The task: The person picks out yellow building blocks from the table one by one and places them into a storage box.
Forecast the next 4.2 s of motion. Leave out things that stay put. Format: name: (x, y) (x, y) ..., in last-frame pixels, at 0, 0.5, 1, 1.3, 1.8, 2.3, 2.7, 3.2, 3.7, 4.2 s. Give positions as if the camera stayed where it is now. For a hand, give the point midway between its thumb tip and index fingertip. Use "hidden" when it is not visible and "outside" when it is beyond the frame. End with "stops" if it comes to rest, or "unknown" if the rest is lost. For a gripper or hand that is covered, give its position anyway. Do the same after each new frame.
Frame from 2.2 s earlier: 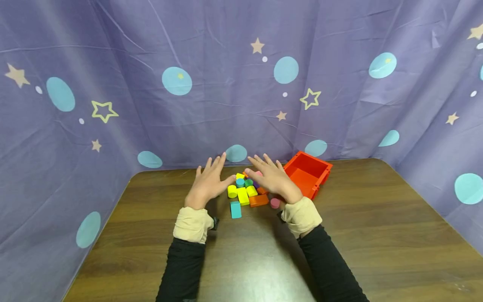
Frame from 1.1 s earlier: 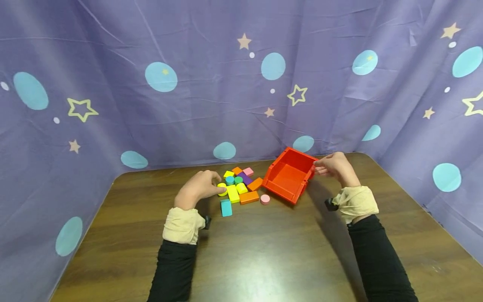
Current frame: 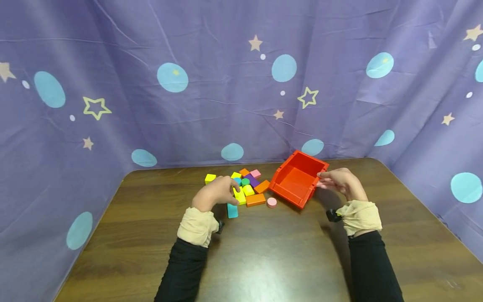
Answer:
yellow cylinder block: (248, 190) (248, 190) (248, 190) (251, 190) (251, 190) (252, 190) (252, 190) (252, 189) (252, 182) (269, 164)
left hand: (233, 198) (244, 190) (245, 188) (243, 193) (244, 193) (246, 192) (247, 191) (247, 188) (249, 182) (267, 164)

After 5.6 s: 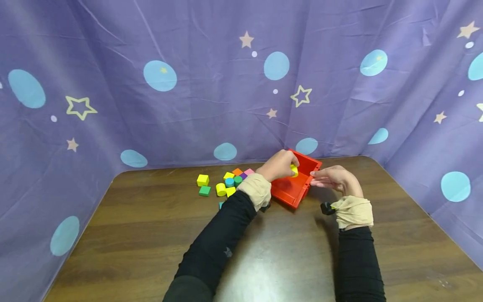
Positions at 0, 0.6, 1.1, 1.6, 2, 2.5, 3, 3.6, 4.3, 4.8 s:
yellow cylinder block: (294, 170) (298, 177) (294, 179) (292, 181) (298, 180) stops
left hand: (291, 170) (294, 178) (292, 179) (289, 180) (295, 180) (298, 180) (298, 180) (297, 180) (296, 179) (297, 176)

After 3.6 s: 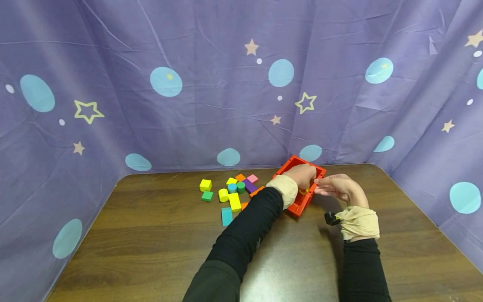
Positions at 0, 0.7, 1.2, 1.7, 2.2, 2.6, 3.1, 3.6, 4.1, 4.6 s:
left hand: (301, 186) (300, 186) (300, 182) (298, 171) (279, 158) (257, 157) (241, 166) (229, 177) (221, 190) (221, 194)

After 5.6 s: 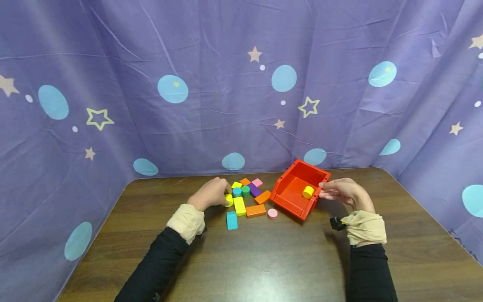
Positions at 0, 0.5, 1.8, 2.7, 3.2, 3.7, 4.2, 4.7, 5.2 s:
yellow cylinder block: (229, 200) (229, 200) (236, 177) (275, 165) (288, 168) (298, 174) (305, 176) stops
left hand: (221, 201) (222, 201) (231, 182) (270, 168) (283, 171) (294, 175) (300, 175) stops

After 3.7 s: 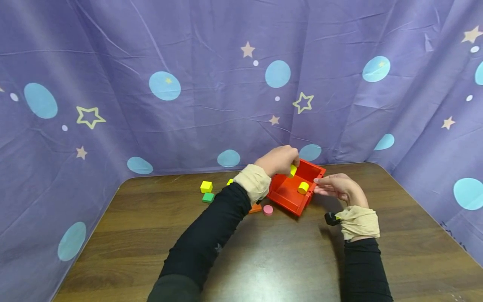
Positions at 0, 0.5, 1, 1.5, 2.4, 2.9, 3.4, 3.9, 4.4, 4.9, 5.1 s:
yellow cylinder block: (293, 170) (300, 173) (303, 173) (302, 173) hidden hidden hidden hidden (294, 182) stops
left hand: (288, 172) (294, 172) (296, 169) (296, 168) (293, 177) (295, 177) (294, 178) (294, 178) (296, 173) (288, 162) (281, 160)

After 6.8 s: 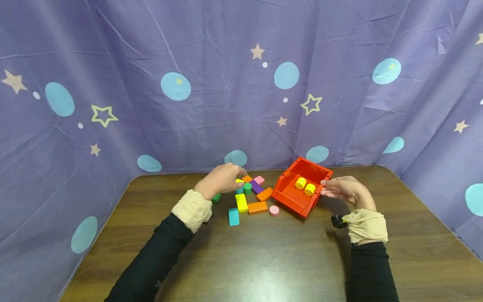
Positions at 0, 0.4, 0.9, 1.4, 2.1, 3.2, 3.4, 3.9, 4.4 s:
left hand: (240, 182) (240, 194) (239, 199) (240, 202) (240, 205) (239, 209) (238, 208) (238, 207) (237, 204)

